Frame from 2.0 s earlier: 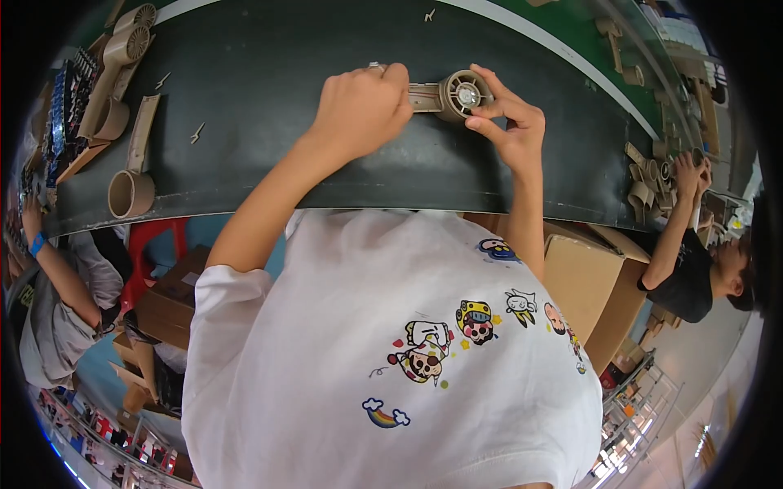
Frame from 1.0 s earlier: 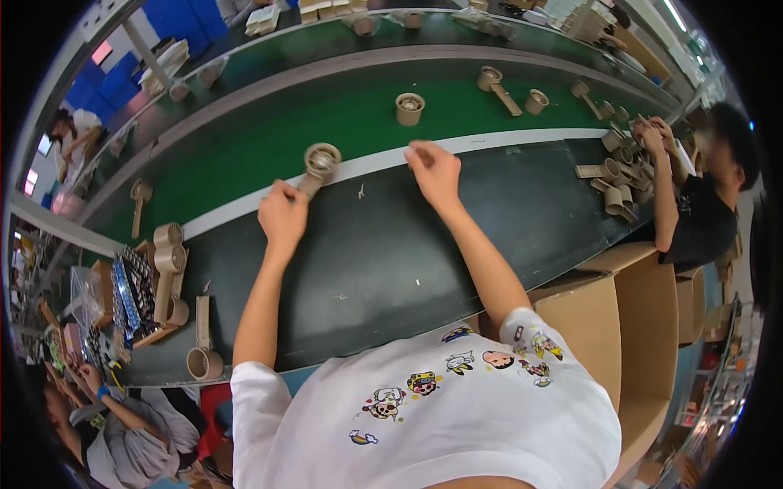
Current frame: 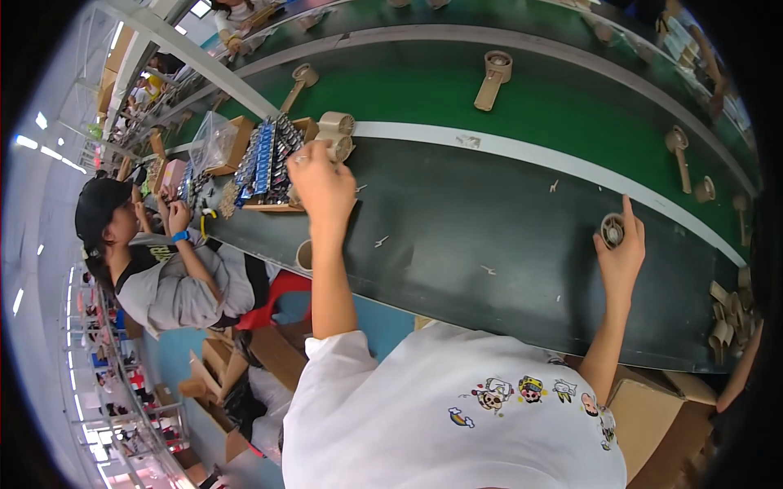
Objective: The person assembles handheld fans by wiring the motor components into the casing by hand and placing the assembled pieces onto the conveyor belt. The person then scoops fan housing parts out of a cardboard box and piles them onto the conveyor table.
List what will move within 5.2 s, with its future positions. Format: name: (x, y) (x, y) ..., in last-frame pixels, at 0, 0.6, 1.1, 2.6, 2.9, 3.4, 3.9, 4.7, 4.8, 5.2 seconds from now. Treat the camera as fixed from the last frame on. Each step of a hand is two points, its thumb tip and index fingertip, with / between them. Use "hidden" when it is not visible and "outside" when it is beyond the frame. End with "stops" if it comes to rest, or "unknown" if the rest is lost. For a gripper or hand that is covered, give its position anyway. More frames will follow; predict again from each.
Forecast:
beige fan casing with handle: (330, 153) (333, 146) (512, 238) (539, 240) (539, 240) (539, 240) (542, 244) (541, 245) (542, 246) (535, 245)
round beige fan motor with wires: (613, 231) (609, 248) (612, 266) (605, 283) (598, 279) (593, 280) (591, 266) (565, 245) (565, 244) (569, 239)
left hand: (334, 166)/(329, 144) (324, 152)/(334, 153) (502, 239)/(499, 263) (553, 262)/(554, 259) (555, 252)/(545, 271) (549, 263)/(537, 284) (547, 253)/(534, 247) (540, 255)/(538, 246) (539, 255)/(537, 249) (533, 245)/(532, 243)
right hand: (602, 237)/(624, 196) (592, 247)/(617, 220) (599, 274)/(613, 240) (578, 289)/(601, 253) (571, 287)/(596, 261) (568, 299)/(585, 277) (583, 281)/(584, 264) (569, 266)/(564, 249) (566, 269)/(561, 247) (550, 255)/(564, 240)

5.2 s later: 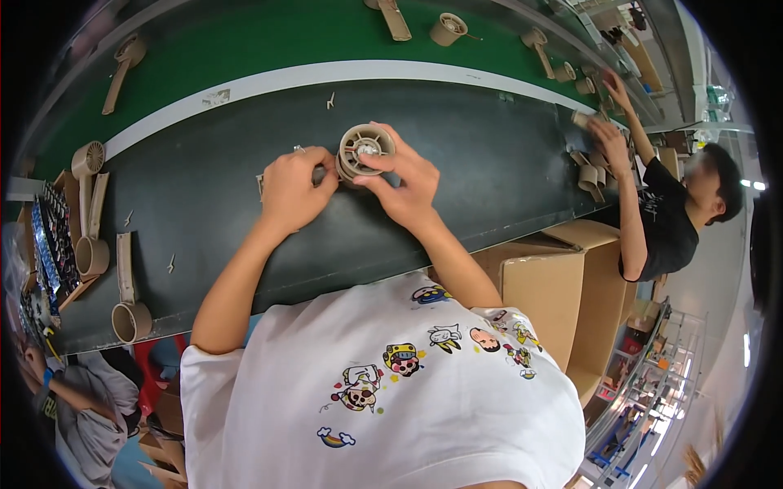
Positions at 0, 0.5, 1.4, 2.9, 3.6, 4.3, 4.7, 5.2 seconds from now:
beige fan casing with handle: (335, 171) (334, 162) (334, 162) (343, 185) (339, 184) (336, 186) (325, 183) (179, 37)
round beige fan motor with wires: (367, 152) (363, 150) (358, 153) (372, 188) (368, 168) (360, 171) (348, 167) (183, 22)
round beige fan motor with wires: (448, 29) (448, 29) (448, 29) (448, 29) (448, 29) (448, 29) (448, 29) (316, 24)
left hand: (330, 174)/(328, 172) (321, 162)/(318, 159) (316, 170)/(311, 167) (332, 206)/(330, 205) (336, 196)/(330, 196) (324, 187)/(317, 194) (317, 196)/(307, 201) (180, 50)/(179, 61)
right hand: (354, 177)/(363, 154) (372, 176)/(366, 149) (379, 169)/(368, 153) (365, 209)/(385, 158) (365, 196)/(372, 139) (367, 190)/(372, 138) (357, 190)/(359, 140) (318, 26)/outside

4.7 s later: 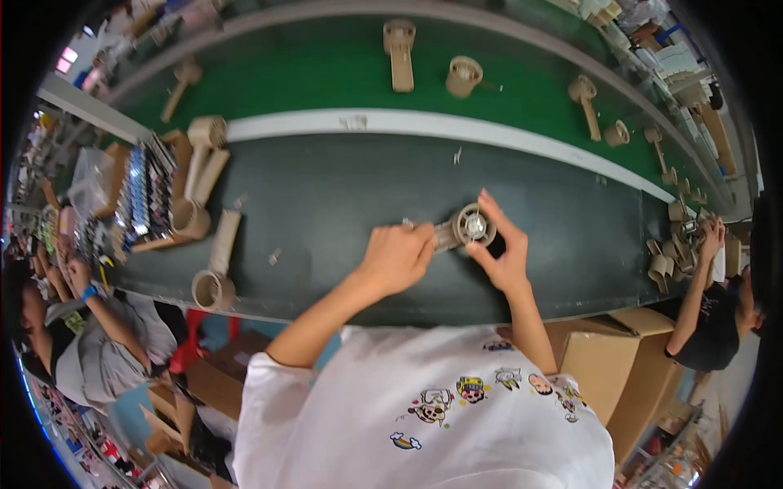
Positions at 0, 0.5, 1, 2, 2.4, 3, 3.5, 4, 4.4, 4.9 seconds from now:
beige fan casing with handle: (449, 233) (329, 52) (317, 52) (317, 52) (317, 52) (317, 52) (317, 52) (317, 52) (317, 52) hidden
round beige fan motor with wires: (473, 226) (334, 38) (325, 34) (325, 34) (325, 34) (325, 34) (325, 34) (325, 34) hidden hidden
beige fan casing with handle: (219, 269) (219, 269) (219, 269) (397, 209) (419, 228) (434, 236) (434, 236) (440, 231) (427, 233) (434, 235)
round beige fan motor with wires: (464, 76) (457, 72) (531, 182) (537, 243) (540, 246) (504, 271) (505, 279) (489, 255) (476, 236) (464, 232)
left hand: (433, 241)/(423, 243) (321, 62)/(318, 72) (274, 159)/(257, 144) (314, 180)/(333, 198) (369, 210)/(360, 195) (450, 255)/(454, 264) (438, 262)/(442, 292) (440, 242)/(423, 239) (422, 246)/(418, 224) (425, 237)/(425, 233)
right hand: (468, 245)/(481, 202) (456, 80)/(460, 43) (515, 180)/(537, 182) (520, 255)/(536, 217) (513, 257)/(537, 218) (481, 284)/(499, 239) (482, 292)/(490, 270) (483, 266)/(481, 251) (480, 248)/(471, 233) (468, 249)/(467, 233)

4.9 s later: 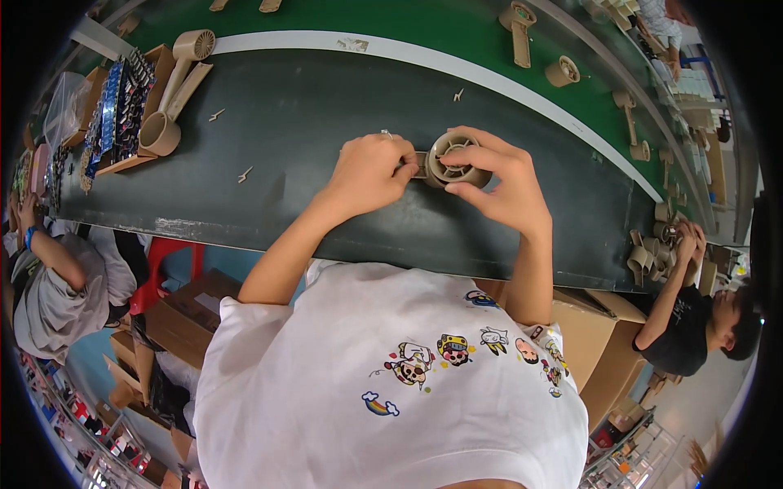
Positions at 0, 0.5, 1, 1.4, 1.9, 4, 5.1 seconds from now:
beige fan casing with handle: (422, 165) (424, 160) (422, 161) (418, 161) (415, 162) outside outside
round beige fan motor with wires: (459, 160) (456, 153) (454, 156) (449, 159) (443, 160) outside outside
beige fan casing with handle: (185, 62) (185, 62) (185, 62) (185, 62) (185, 62) (185, 62) (188, 38)
round beige fan motor with wires: (562, 71) (562, 71) (562, 71) (562, 71) (562, 71) (562, 71) (494, 23)
left hand: (411, 169)/(411, 164) (416, 162)/(415, 159) (410, 161)/(408, 157) (400, 158)/(398, 156) (395, 157)/(391, 156) (280, 23)/(277, 31) (185, 50)/(188, 45)
right hand: (457, 184)/(459, 166) (449, 181)/(460, 162) (468, 186)/(466, 162) (460, 195)/(460, 167) (452, 185)/(458, 169) (454, 134)/(456, 114) (453, 28)/(463, 14)

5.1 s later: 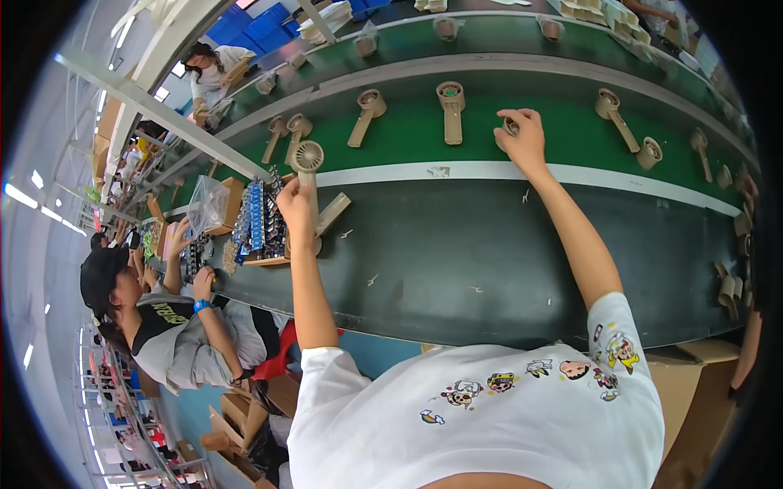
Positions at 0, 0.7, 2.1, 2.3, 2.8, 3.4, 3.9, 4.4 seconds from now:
beige fan casing with handle: (307, 174) (485, 242) (493, 243) (493, 243) (493, 243) (493, 248) stops
round beige fan motor with wires: (513, 125) (584, 258) (539, 280) (543, 280) (537, 251) (500, 238) stops
left hand: (307, 182)/(308, 178) (491, 251)/(483, 258) (501, 276)/(511, 275) (493, 280)/(501, 281) (495, 261)/(483, 245) (492, 259)/(492, 241) (490, 251)/(489, 250) (493, 249)/(494, 244)
right hand: (498, 132)/(501, 115) (555, 278)/(588, 242) (524, 304)/(536, 280) (518, 308)/(529, 288) (543, 268)/(539, 252) (528, 251)/(515, 239) (524, 253)/(516, 239) (517, 246)/(519, 232)

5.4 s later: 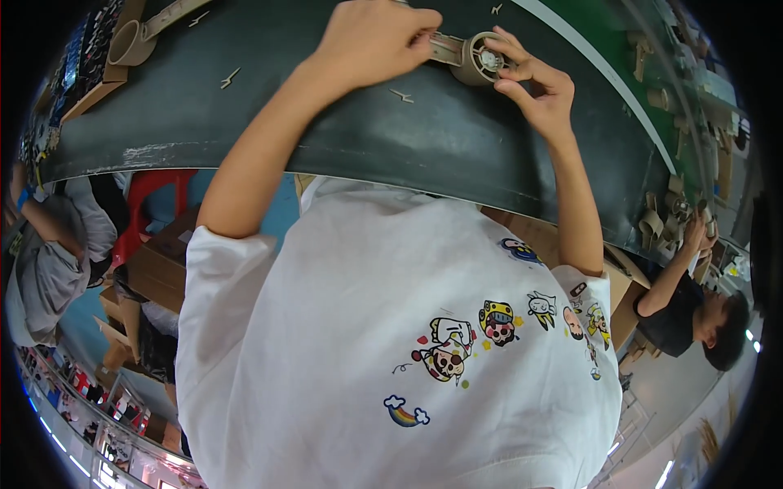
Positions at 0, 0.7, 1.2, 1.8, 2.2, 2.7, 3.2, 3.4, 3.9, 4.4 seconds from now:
beige fan casing with handle: (455, 53) outside hidden hidden hidden hidden hidden hidden hidden hidden
round beige fan motor with wires: (488, 57) outside hidden hidden hidden hidden hidden hidden hidden hidden
beige fan casing with handle: (150, 29) (150, 29) (150, 29) (154, 25) (391, 48) (406, 72) (465, 86) (530, 94) stops
round beige fan motor with wires: (593, 23) (593, 23) (593, 23) outside (535, 45) (520, 70) (533, 112) (503, 135) (492, 134) (497, 142)
left hand: (417, 43)/(414, 38) (375, 9)/(371, 7) unknown
right hand: (494, 83)/(500, 75) (483, 49)/(487, 31) outside outside (549, 62)/(567, 22) (526, 64)/(575, 53) (549, 121)/(585, 98) (538, 148)/(581, 98) (530, 160)/(577, 113) (531, 173)/(581, 136)

